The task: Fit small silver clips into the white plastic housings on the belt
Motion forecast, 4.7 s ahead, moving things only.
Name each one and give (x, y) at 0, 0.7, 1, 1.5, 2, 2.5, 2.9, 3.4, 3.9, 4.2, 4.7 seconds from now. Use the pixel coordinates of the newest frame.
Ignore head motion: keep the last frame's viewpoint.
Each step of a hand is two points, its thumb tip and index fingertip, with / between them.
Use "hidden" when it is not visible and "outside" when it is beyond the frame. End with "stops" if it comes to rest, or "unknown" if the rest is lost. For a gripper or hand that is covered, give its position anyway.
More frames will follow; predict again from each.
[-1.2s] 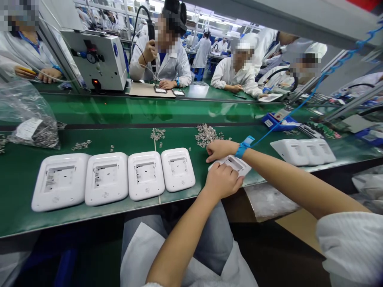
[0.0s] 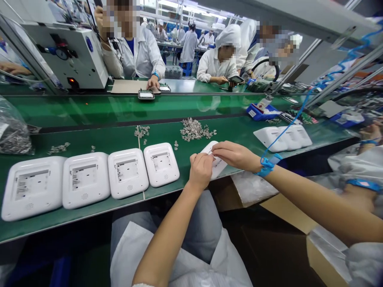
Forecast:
white plastic housing: (212, 159) (208, 162) (208, 162) (208, 162) (208, 163) (207, 163) (209, 162) (209, 165) (199, 170) (169, 175) (134, 173)
white plastic housing: (128, 173) (128, 173) (128, 173) (128, 173) (128, 173) (128, 173) (128, 173) (129, 167) (118, 174) (89, 186) (39, 186)
white plastic housing: (162, 164) (162, 164) (162, 164) (162, 164) (162, 164) (162, 164) (162, 164) (162, 164) (156, 170) (134, 178) (92, 179)
left hand: (213, 157)/(214, 158) (216, 172)/(210, 172) (216, 172)/(209, 174) (216, 172)/(209, 174) (218, 175)/(210, 173) (219, 175)/(210, 173) (217, 175)/(208, 172) (145, 164)/(116, 162) (143, 171)/(127, 171) (118, 180)/(97, 182) (153, 189)/(149, 181)
right hand: (218, 154)/(212, 156) (208, 151)/(205, 154) (208, 151)/(206, 155) (207, 152)/(206, 155) (207, 152)/(206, 154) (210, 155)/(210, 159) (227, 138)/(229, 138) (253, 144)/(256, 143) (187, 192)/(190, 170) (157, 206)/(158, 183) (140, 143)/(140, 144)

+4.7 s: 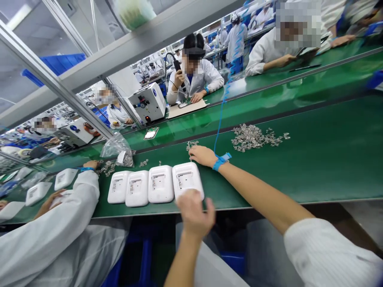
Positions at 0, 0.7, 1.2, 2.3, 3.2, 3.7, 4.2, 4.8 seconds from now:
white plastic housing: outside outside outside outside outside outside (353, 142) (254, 191)
left hand: (205, 199)/(201, 192) (238, 216)/(237, 205) (240, 217)/(237, 206) (233, 203)/(233, 198) (234, 203)/(233, 198) (234, 199)/(235, 199) (234, 202)/(236, 199) (251, 216)/(239, 203)
right hand: (192, 156)/(192, 156) (198, 152)/(197, 153) (199, 160)/(202, 160) (205, 138)/(206, 139) (201, 141)/(200, 138) (250, 144)/(243, 135) (362, 143)/(359, 144) (269, 170)/(259, 173)

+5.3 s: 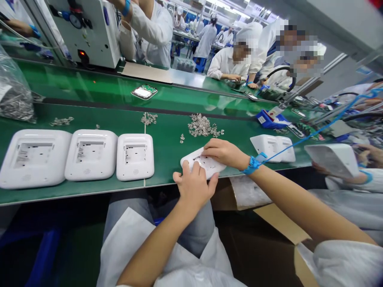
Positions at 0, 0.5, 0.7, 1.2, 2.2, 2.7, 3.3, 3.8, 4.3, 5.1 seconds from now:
white plastic housing: (202, 163) (200, 163) (200, 164) (200, 164) (200, 163) (205, 164) (190, 168) (181, 165) (164, 158) (168, 150)
left hand: (213, 173)/(202, 173) (209, 172)/(200, 171) (210, 172)/(201, 170) (213, 172)/(201, 169) (214, 174)/(201, 166) (201, 161)/(198, 162) (193, 163)/(186, 167) (183, 161)/(178, 166) (165, 154)/(157, 159) (196, 127)/(194, 130)
right hand: (205, 152)/(202, 157) (202, 153)/(202, 157) (201, 153)/(201, 157) (198, 152)/(200, 155) (206, 156)/(204, 161) (225, 145)/(225, 147) (222, 147)/(222, 150) (217, 149)/(217, 150) (180, 139)/(178, 141) (204, 122)/(198, 124)

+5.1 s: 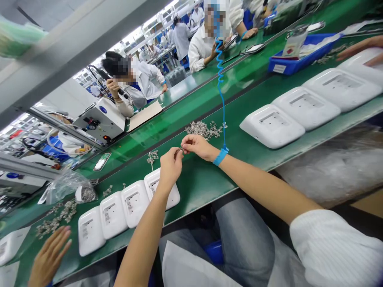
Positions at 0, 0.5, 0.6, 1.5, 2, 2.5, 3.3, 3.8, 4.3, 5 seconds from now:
small silver clips: (182, 150) (179, 153) (180, 151) (181, 151) (181, 153) (178, 153) (183, 158) (179, 155) (181, 158) (177, 159)
left hand: (181, 152)/(183, 153) (180, 155)/(181, 158) (181, 153)/(182, 157) (179, 153)/(181, 156) (179, 156)/(182, 162) (178, 157)/(181, 161) (184, 158)/(184, 162) (179, 158)/(180, 161) (184, 157)/(183, 164) (177, 160)/(176, 164)
right hand: (181, 147)/(183, 146) (181, 152)/(180, 149) (181, 151)/(178, 146) (183, 149)/(182, 148) (182, 148)/(182, 150) (180, 155)/(179, 151) (184, 155)/(182, 150) (183, 155)/(182, 152) (180, 155)/(178, 156) (181, 156)/(180, 161)

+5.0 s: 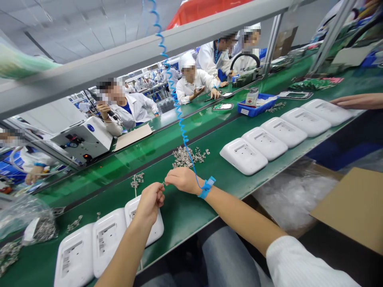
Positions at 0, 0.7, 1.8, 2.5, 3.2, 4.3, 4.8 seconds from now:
white plastic housing: (243, 155) (243, 155) (243, 155) (243, 155) (211, 190) (205, 197) (204, 197)
left hand: (164, 185)/(162, 190) (169, 183)/(167, 189) (171, 181)/(170, 190) (191, 183)/(194, 184) (219, 210)/(215, 205) (222, 206)/(214, 202) (220, 210)/(212, 207)
right hand: (168, 180)/(166, 186) (167, 182)/(162, 175) (170, 179)/(168, 177) (182, 164)/(182, 160) (210, 176)/(209, 177) (202, 184)/(200, 186) (214, 176)/(215, 174)

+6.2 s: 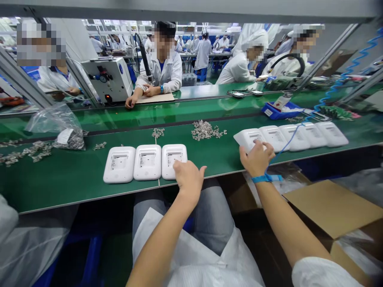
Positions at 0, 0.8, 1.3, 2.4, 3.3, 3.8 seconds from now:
white plastic housing: (174, 161) (139, 158) stops
white plastic housing: (250, 141) (202, 158) (199, 158) (190, 159) (191, 158) (176, 157)
left hand: (204, 166)/(187, 169) (174, 149)/(179, 148) (192, 149)/(194, 141) (195, 165)/(192, 165) (196, 165)/(192, 163) (191, 166)/(180, 163)
right hand: (241, 148)/(254, 141) (190, 155)/(190, 149) (192, 151)/(194, 148) (189, 148)/(188, 151) (204, 143)/(202, 145) (208, 148)/(210, 148)

